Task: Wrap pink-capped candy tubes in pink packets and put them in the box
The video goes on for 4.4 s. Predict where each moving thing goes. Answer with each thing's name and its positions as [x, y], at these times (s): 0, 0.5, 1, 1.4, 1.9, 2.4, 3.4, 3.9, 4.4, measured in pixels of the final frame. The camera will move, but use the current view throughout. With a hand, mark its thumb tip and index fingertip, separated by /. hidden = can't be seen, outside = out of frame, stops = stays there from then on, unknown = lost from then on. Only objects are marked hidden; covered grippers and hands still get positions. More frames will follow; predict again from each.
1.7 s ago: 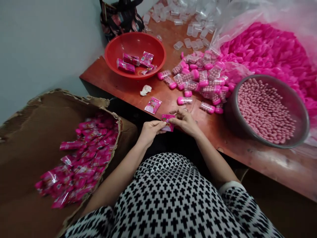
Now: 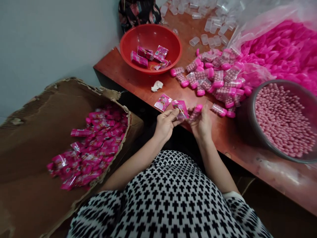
pink-capped candy tube: [196, 113] [185, 125] [189, 124] [186, 122] [188, 121] [189, 119] [181, 120] hidden hidden
left hand: [180, 109]/[179, 113] [175, 107]/[174, 109] [178, 106]/[176, 109] [185, 110]/[182, 115] [192, 116]/[188, 114] [192, 114]/[190, 118] [185, 124]/[184, 127] [161, 110]/[160, 104] [164, 100]/[164, 101]
right hand: [205, 104]/[195, 109] [185, 125]/[185, 121] [188, 124]/[191, 120] [186, 123]/[187, 120] [187, 124]/[189, 120] [186, 124]/[189, 120] [183, 124]/[188, 124] unknown

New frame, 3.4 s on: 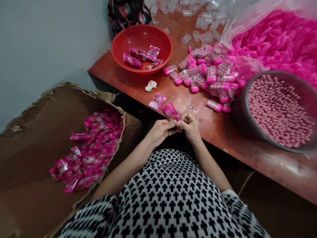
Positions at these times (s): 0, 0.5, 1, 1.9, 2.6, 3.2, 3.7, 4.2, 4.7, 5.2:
pink printed packet: [158, 101] [158, 101] [160, 101] [170, 103] [173, 113] [168, 112] [168, 110] [174, 106] [174, 107] [172, 109]
pink-capped candy tube: [214, 105] [214, 105] [214, 105] [214, 105] [197, 115] [178, 125] [177, 121] [177, 120] [179, 120] [175, 121]
left hand: [177, 121]/[178, 124] [154, 109]/[153, 103] [158, 98]/[159, 100] [167, 103]/[167, 99] [176, 111]/[172, 114] [166, 107]/[165, 111] [169, 106]/[167, 110] [178, 113]/[175, 111] [180, 115]/[178, 120] [177, 117]/[176, 120]

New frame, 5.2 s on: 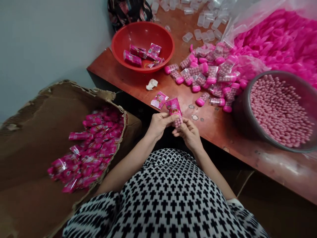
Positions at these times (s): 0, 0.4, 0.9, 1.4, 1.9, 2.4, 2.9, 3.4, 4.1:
pink printed packet: [173, 108] [170, 113] hidden hidden hidden hidden hidden hidden hidden
pink printed packet: [159, 100] [159, 100] [159, 100] [174, 104] [176, 117] [167, 112] [173, 109] [177, 106] [175, 111]
pink-capped candy tube: [203, 99] [203, 99] [203, 99] [203, 99] [202, 101] [189, 114] [176, 122] stops
left hand: [179, 116]/[178, 119] [175, 122]/[175, 125] [159, 106]/[156, 99] [169, 109]/[169, 104] [177, 118]/[174, 119] [167, 107]/[165, 112] [175, 108]/[172, 112] [183, 114]/[180, 120] [180, 119]/[179, 123]
right hand: [180, 124]/[179, 122] [174, 124]/[179, 122] [176, 119]/[178, 123] [174, 104]/[179, 100] [198, 102]/[193, 98] [192, 113]/[190, 115] [180, 122]/[178, 123] [182, 122]/[180, 122] [180, 122]/[183, 119]

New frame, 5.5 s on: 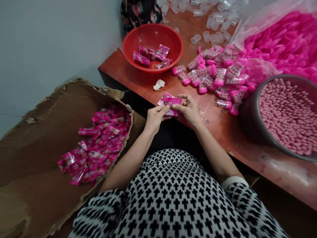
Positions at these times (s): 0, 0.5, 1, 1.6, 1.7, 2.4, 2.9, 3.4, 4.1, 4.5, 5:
pink printed packet: [171, 106] [161, 109] [168, 112] [170, 112] [170, 111] [174, 108] [175, 106] [174, 107] hidden hidden hidden
pink-capped candy tube: [223, 104] [223, 104] [210, 100] [210, 114] [209, 113] [178, 123] [179, 121] [178, 119] hidden hidden hidden
left hand: [170, 105]/[171, 108] [163, 110]/[162, 111] [169, 110]/[168, 114] [170, 112]/[170, 114] [171, 110]/[170, 113] [176, 110]/[176, 115] [180, 116]/[178, 120] [179, 116]/[179, 118] [152, 97]/[148, 91] [164, 85]/[161, 81] [174, 108]/[175, 105]
right hand: [173, 105]/[179, 98] [179, 100]/[182, 91] [206, 111]/[214, 102] [210, 114]/[207, 110] [204, 117]/[207, 113] [179, 124]/[183, 120] [179, 123]/[186, 114] [179, 126]/[186, 116] [175, 120]/[176, 122] [178, 122]/[180, 124] [182, 108]/[186, 104]

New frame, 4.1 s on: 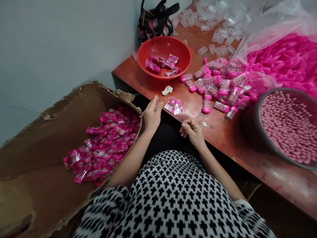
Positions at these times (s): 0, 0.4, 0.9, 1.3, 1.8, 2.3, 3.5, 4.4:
pink printed packet: [177, 107] [177, 107] [182, 108] [182, 117] [178, 120] [183, 116] [191, 113] hidden
pink-capped candy tube: [207, 104] [207, 104] [207, 104] [207, 104] [206, 106] [190, 127] [193, 126] hidden
left hand: [162, 102]/[158, 96] [172, 91]/[169, 87] [181, 112]/[182, 109] [184, 118]/[182, 120] [179, 115]/[178, 117] [183, 113]/[182, 117] [196, 122]/[192, 127] [161, 110]/[161, 105]
right hand: [183, 123]/[183, 125] [185, 126]/[186, 128] [190, 113]/[192, 110] [187, 114]/[189, 110] [209, 108]/[204, 105] [189, 128]/[191, 127] [191, 126]/[193, 127] [190, 121]/[189, 124]

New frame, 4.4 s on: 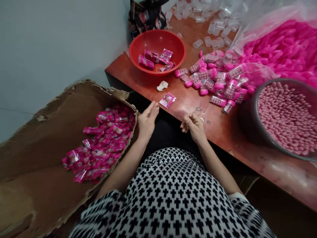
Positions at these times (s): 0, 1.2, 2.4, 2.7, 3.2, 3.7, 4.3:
pink printed packet: [167, 100] [183, 118] [177, 114] [174, 114] [173, 112] [177, 111] [182, 109]
pink-capped candy tube: [218, 101] hidden hidden [202, 114] [186, 125] [185, 125] [187, 122]
left hand: [155, 106]/[155, 101] [187, 117]/[182, 119] [177, 113]/[176, 115] [173, 112]/[172, 114] [173, 110]/[173, 112] [175, 109]/[176, 112] [187, 115]/[184, 117]
right hand: [185, 117]/[185, 120] [209, 99]/[214, 98] [197, 110]/[197, 110] [208, 110]/[210, 106] [186, 127]/[188, 127] stops

